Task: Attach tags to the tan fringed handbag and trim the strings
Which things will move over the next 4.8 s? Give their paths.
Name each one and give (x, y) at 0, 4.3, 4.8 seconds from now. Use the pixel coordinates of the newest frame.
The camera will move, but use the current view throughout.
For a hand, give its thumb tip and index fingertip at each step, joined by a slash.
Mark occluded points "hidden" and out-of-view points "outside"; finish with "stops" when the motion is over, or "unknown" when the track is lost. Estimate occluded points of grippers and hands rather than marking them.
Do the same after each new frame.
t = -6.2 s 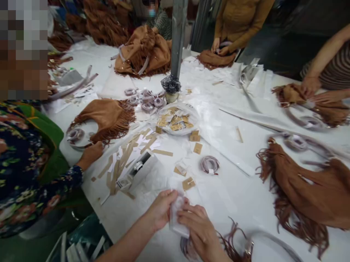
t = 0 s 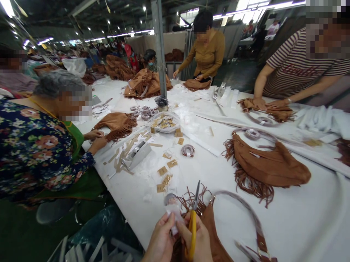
yellow-handled scissors: (193, 218) (170, 214) (182, 214)
left hand: (176, 212)/(179, 211) (147, 212)/(147, 215) unknown
right hand: (177, 220)/(184, 222) (162, 215)/(166, 224) (174, 214)/(176, 222)

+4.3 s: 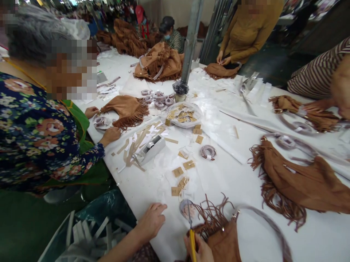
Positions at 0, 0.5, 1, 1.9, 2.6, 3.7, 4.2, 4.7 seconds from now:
yellow-handled scissors: (192, 234) (205, 236) (224, 238) (223, 239) (208, 241) (208, 249) (200, 254) (200, 248)
small translucent wrapping piece: hidden hidden hidden (189, 169) (184, 205) (186, 211) (186, 210) (188, 214)
right hand: (185, 236)/(185, 243) (199, 237)/(197, 242) (218, 235)/(218, 236) (222, 234)/(222, 241) (208, 241)/(208, 241) (213, 256)/(203, 249) outside/(206, 256) (203, 255)/(196, 250)

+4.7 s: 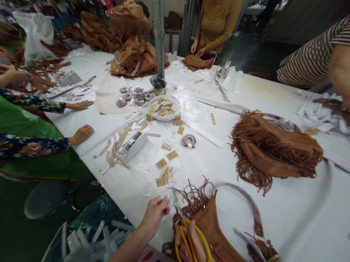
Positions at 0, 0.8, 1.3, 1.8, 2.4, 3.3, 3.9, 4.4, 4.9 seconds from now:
yellow-handled scissors: (183, 224) (163, 216) (153, 212) (135, 192) (135, 197) stops
small translucent wrapping piece: (168, 196) (158, 231) (146, 223) (125, 201) (157, 204) (175, 196) (165, 207) (163, 214) (204, 255)
tan fringed handbag: (220, 242) (220, 242) (220, 242) (220, 242) (220, 242) outside outside outside outside
left hand: (169, 197)/(169, 204) (158, 226)/(166, 223) (145, 219)/(152, 218) (127, 202)/(128, 202) (161, 207)/(161, 204) (176, 197)/(173, 201) (166, 210)/(162, 211) (169, 216)/(163, 217) (208, 257)/(200, 255)

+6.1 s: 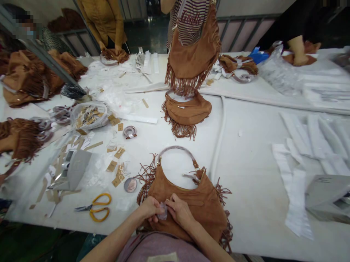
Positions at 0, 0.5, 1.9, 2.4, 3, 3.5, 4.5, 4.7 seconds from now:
small translucent wrapping piece: (163, 211) (161, 210) (163, 204) (163, 206) (168, 206) (166, 204) (165, 198) (164, 197)
left hand: (169, 210)/(161, 214) (165, 209)/(156, 212) (164, 205)/(160, 204) (163, 201)/(162, 207) (167, 198)/(167, 203) (165, 199)/(166, 202) (173, 195)/(169, 203) (171, 196)/(169, 202)
right hand: (168, 205)/(164, 205) (169, 199)/(165, 200) (169, 198)/(169, 203) (173, 200)/(170, 198) (174, 198)/(169, 198) unknown

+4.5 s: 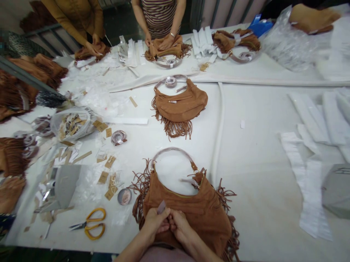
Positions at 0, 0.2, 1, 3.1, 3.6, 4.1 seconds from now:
small translucent wrapping piece: (162, 208) (160, 207) (165, 215) hidden hidden (164, 211)
left hand: (169, 206)/(166, 214) (168, 206)/(167, 212) (164, 210)/(166, 212) unknown

